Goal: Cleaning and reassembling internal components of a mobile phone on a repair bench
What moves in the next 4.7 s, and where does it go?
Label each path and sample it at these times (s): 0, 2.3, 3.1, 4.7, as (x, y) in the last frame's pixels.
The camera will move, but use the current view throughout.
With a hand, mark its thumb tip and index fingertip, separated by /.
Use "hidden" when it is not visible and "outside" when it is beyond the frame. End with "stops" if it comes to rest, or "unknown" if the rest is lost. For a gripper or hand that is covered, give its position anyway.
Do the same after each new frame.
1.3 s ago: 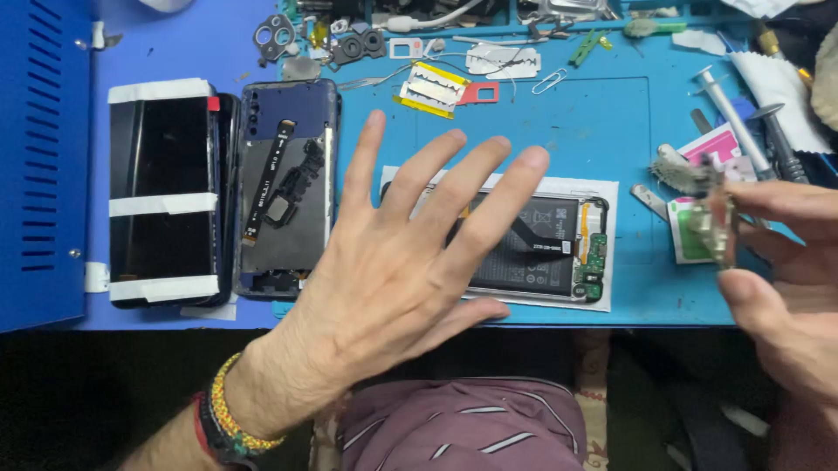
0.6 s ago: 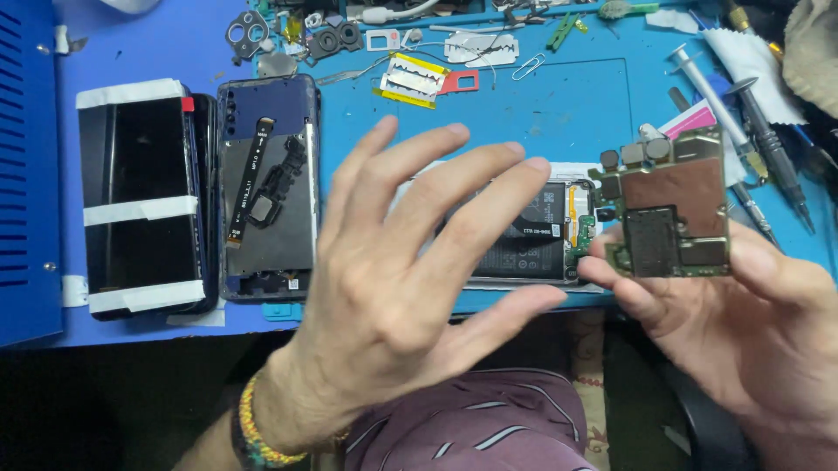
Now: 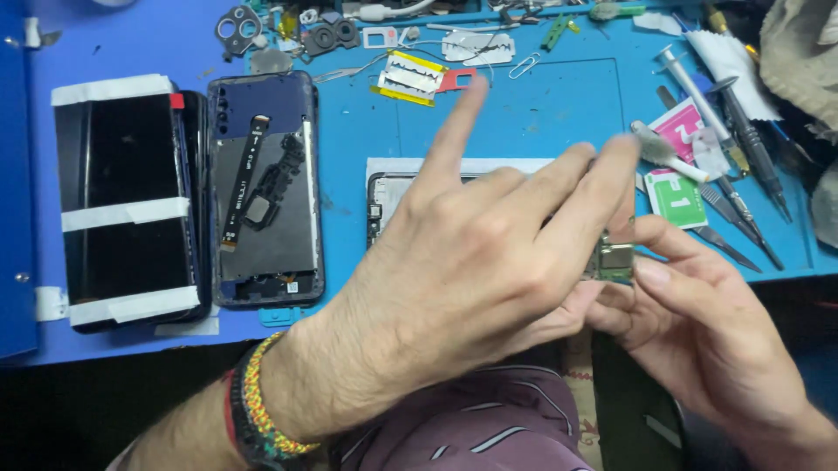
green phone motherboard: (605, 242) (530, 225) stops
white cleaning wipe: (733, 72) outside (606, 337) (593, 394)
left hand: (602, 260)/(628, 136) (475, 390)/(500, 370) (597, 339)/(608, 319) (603, 396)/(585, 385)
right hand: (641, 268)/(606, 232) outside (615, 360)/(626, 330) (662, 340)/(665, 308)

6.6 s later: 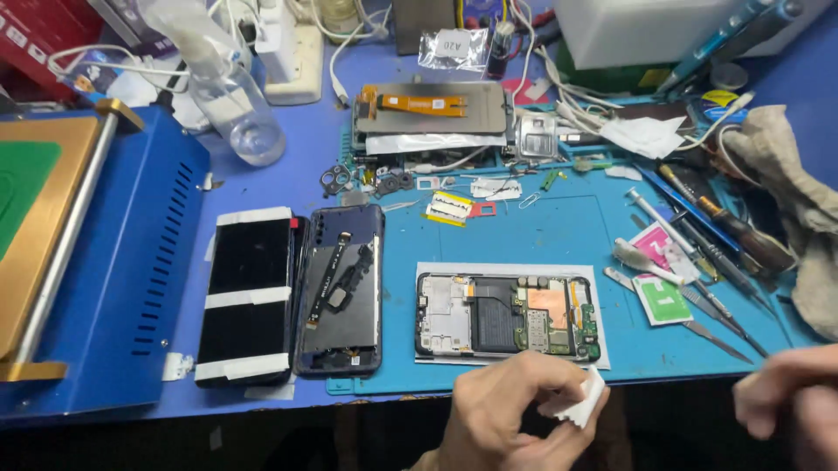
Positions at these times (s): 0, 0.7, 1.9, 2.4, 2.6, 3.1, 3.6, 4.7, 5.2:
green phone motherboard: (545, 315) (545, 315) (545, 315) (545, 315) (545, 315) (545, 315) (545, 315) (545, 309) (557, 286)
white cleaning wipe: (584, 398) (639, 341) (643, 366) (660, 401) (747, 415) (621, 308) (603, 285) (618, 284) (639, 283)
dark metal tweezers: hidden (711, 383) (683, 368) (707, 429) (776, 449) (636, 326) (616, 299) (634, 299) (665, 301)
left hand: (593, 395)/(581, 392) (617, 365)/(624, 340) (598, 372)/(617, 360) (615, 394)/(630, 375) (626, 427)/(648, 392) (555, 335)/(525, 272) (561, 359)/(548, 262) (555, 347)/(559, 271) (584, 342)/(566, 237)
right hand: (753, 406)/(726, 370) (707, 392)/(714, 363) (688, 379)/(693, 357) (714, 441)/(711, 414) (797, 450)/(769, 437) (653, 325)/(651, 312) (633, 318)/(633, 291) (641, 300)/(649, 285) (663, 298)/(672, 286)

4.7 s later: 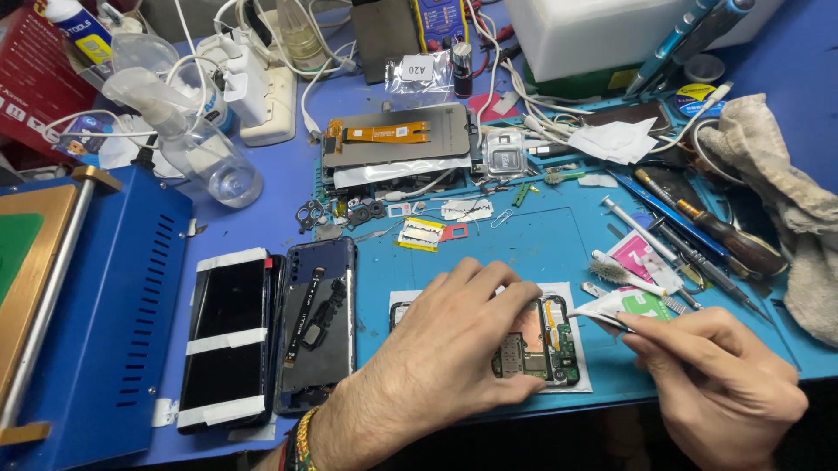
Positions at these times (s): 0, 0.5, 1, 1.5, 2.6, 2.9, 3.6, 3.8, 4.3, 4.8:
green phone motherboard: (524, 343) (521, 326) (501, 341) (493, 341) (493, 341) (496, 340) (488, 336) (491, 337) (481, 335) (471, 331)
white cleaning wipe: (602, 309) (629, 304) (650, 303) (613, 310) (574, 306) (553, 311) (554, 309) (557, 309) (569, 314) (579, 308)
dark metal tweezers: (621, 324) (657, 321) (678, 324) (634, 330) (586, 323) (566, 325) (565, 326) (569, 327) (585, 330) (597, 322)
left hand: (537, 382)/(536, 302) (553, 386)/(526, 274) (510, 396)/(479, 302) (521, 405)/(461, 295) (519, 374)/(483, 318) (521, 374)/(483, 319) (504, 353)/(484, 314) (510, 356)/(487, 313) (490, 345)/(480, 317) (479, 337)/(473, 319)
right hand: (629, 325)/(634, 309) (656, 318)/(664, 305) (684, 329)/(681, 315) (640, 331)/(641, 322) (604, 330)/(595, 319) (599, 330)/(578, 317) (596, 340)/(574, 321) (600, 344)/(577, 323) (619, 338)/(598, 325) (633, 317)/(594, 324)

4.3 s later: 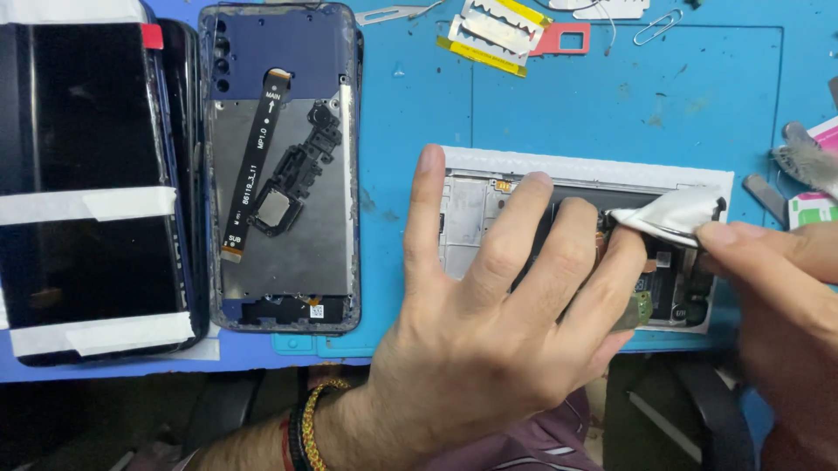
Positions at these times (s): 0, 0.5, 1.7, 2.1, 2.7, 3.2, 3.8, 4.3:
green phone motherboard: (618, 267) (618, 265) (620, 268) (618, 268) (620, 268) (645, 303) (652, 320) (632, 292)
white cleaning wipe: (670, 213) (676, 204) (673, 204) (670, 204) (671, 202) (644, 206) (661, 212) (670, 195)
dark metal tweezers: (689, 239) (700, 227) (691, 229) (687, 229) (695, 227) (668, 228) (684, 235) (695, 220)
left hand: (629, 285)/(614, 230) (634, 282)/(613, 237) (643, 298)/(614, 233) (639, 294)/(612, 232) (641, 294)/(613, 235) (662, 342)/(641, 248) (697, 372)/(653, 262) (644, 328)/(635, 247)
right hand: (734, 258)/(728, 241) (759, 229)/(701, 232) (744, 246)/(707, 221) (727, 292)/(713, 214) (737, 280)/(712, 214) (773, 260)/(690, 211) (781, 268)/(705, 218) (800, 212)/(712, 203)

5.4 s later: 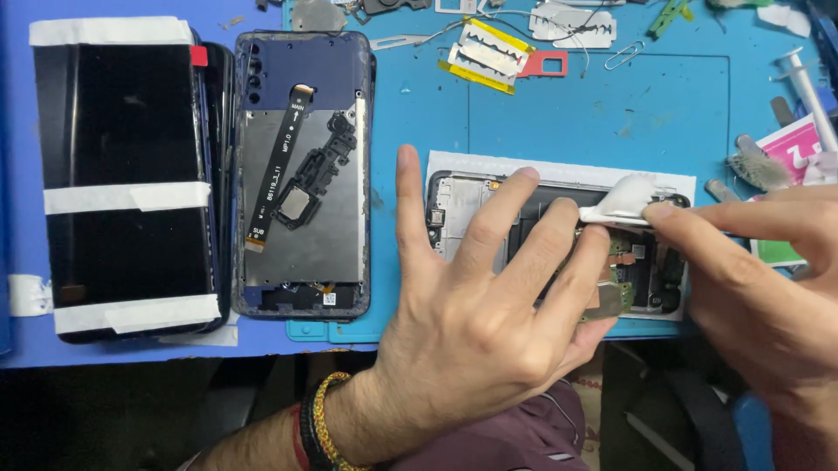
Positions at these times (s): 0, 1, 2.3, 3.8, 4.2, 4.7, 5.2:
green phone motherboard: (589, 266) (633, 269) (624, 236) (594, 223) stops
white cleaning wipe: (622, 200) (724, 208) (699, 212) (650, 220) (650, 224) (657, 226) (662, 228)
dark metal tweezers: (642, 221) (745, 234) (723, 237) (672, 240) (671, 244) (677, 245) (680, 253)
left hand: (611, 294)/(589, 228) (672, 314)/(628, 242) (619, 192)/(613, 177) (642, 316)/(612, 233) (649, 319)/(609, 234) (651, 324)/(613, 241) (643, 316)/(611, 242)
right hand: (714, 217)/(656, 218) (763, 251)/(779, 218) (743, 235)/(739, 234) (714, 263)/(687, 230) (706, 277)/(689, 236) (720, 259)/(692, 246) (716, 259)/(695, 250)

